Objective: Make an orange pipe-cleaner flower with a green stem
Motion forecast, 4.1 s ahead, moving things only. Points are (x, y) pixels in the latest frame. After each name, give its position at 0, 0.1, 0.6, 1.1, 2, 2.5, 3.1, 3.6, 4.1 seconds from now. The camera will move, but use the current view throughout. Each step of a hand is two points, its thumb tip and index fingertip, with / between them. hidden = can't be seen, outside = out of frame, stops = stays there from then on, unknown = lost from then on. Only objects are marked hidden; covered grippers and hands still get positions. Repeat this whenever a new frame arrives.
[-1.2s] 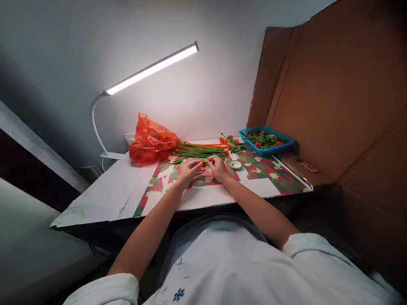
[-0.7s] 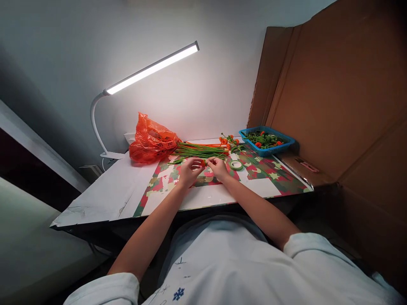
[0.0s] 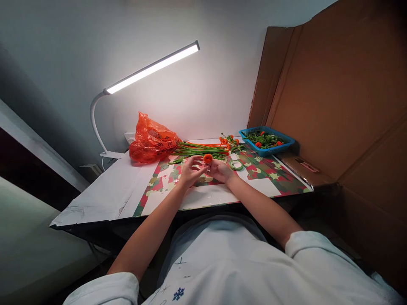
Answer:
coiled orange pipe-cleaner flower head: (208, 159) (205, 162) (203, 165) (203, 165) (204, 167) (206, 160) (202, 161) (201, 164) (206, 161)

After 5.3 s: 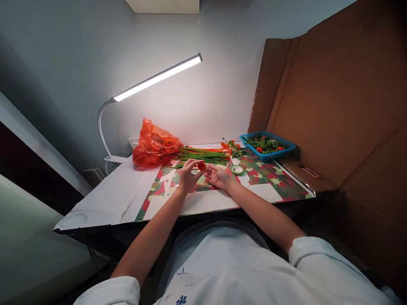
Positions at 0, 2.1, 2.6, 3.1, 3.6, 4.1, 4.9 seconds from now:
right hand: (207, 165)/(204, 168) (204, 156)/(205, 153) (208, 157)/(210, 154) (212, 154)/(214, 151) unknown

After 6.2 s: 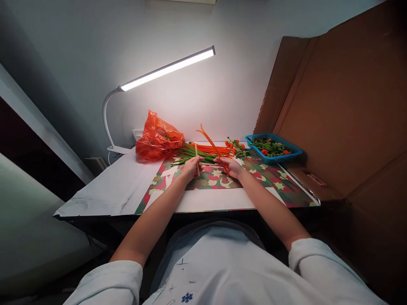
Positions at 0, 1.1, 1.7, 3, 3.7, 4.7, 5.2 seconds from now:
orange pipe cleaner: (211, 142) (196, 162) (180, 169) (175, 176) stops
orange pipe cleaner: (211, 141) (204, 146) (238, 160) (237, 175) (236, 173) stops
left hand: (205, 160)/(204, 158) (200, 156)/(201, 156) (181, 141)/(186, 145) (209, 165)/(208, 166) (206, 161)/(206, 165) (207, 161)/(206, 166) (210, 165)/(207, 169)
right hand: (220, 159)/(216, 158) (214, 159)/(212, 164) (222, 153)/(224, 153) (209, 164)/(209, 168) (209, 165)/(211, 170) (210, 167)/(212, 171) (206, 163)/(211, 170)

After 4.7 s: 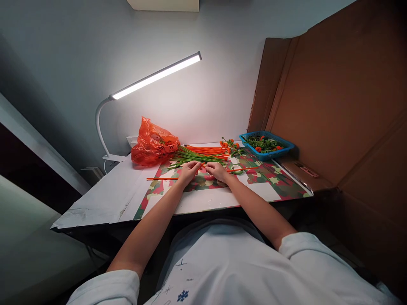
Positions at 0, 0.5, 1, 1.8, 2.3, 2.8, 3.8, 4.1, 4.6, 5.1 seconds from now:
left hand: (202, 162)/(202, 167) (205, 165)/(203, 170) (205, 166)/(202, 172) (203, 168)/(200, 172) (202, 170)/(201, 171) (200, 172)/(204, 171) (199, 173)/(201, 175) (197, 173)/(202, 176) (196, 175)/(203, 173) (201, 175)/(204, 177)
right hand: (205, 168)/(208, 172) (202, 164)/(207, 171) (202, 165)/(205, 172) (203, 172)/(205, 175) (203, 172)/(203, 174) (204, 170)/(205, 172) (206, 171)/(203, 173) (206, 173)/(204, 174) (203, 176)/(204, 177) (206, 180)/(209, 179)

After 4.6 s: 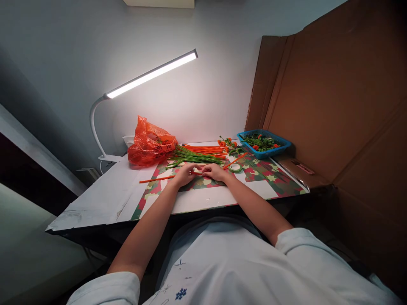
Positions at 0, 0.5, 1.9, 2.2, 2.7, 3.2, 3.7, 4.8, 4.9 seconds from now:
orange pipe cleaner: (169, 177) (172, 176) (175, 175) (173, 180) (168, 183) (166, 186) (167, 180) stops
left hand: (194, 174)/(201, 172) (199, 174)/(202, 176) (206, 176)/(204, 178) (207, 177)/(204, 179) (201, 168)/(197, 173) stops
right hand: (201, 175)/(202, 176) (204, 179)/(207, 178) (206, 180)/(208, 179) (206, 179)/(208, 178) (200, 168)/(202, 170) (201, 164)/(201, 167) stops

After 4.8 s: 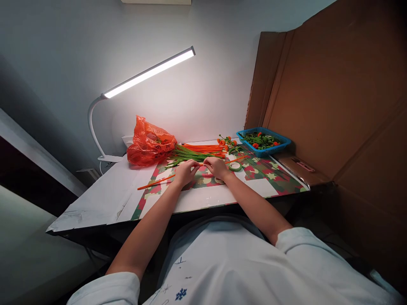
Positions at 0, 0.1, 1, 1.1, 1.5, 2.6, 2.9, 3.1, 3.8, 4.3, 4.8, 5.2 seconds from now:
orange pipe cleaner: (167, 179) (167, 180) (172, 173) (170, 173) (175, 171) (170, 178) (169, 173) (168, 172) (162, 167) (165, 182) (165, 174) (165, 172)
right hand: (203, 164)/(203, 167) (203, 164)/(203, 166) (203, 167)/(210, 170) (203, 168)/(210, 170) (204, 169)/(212, 170) (201, 166)/(203, 169) (202, 161)/(206, 169) (201, 163)/(205, 169) (201, 166)/(205, 170) stops

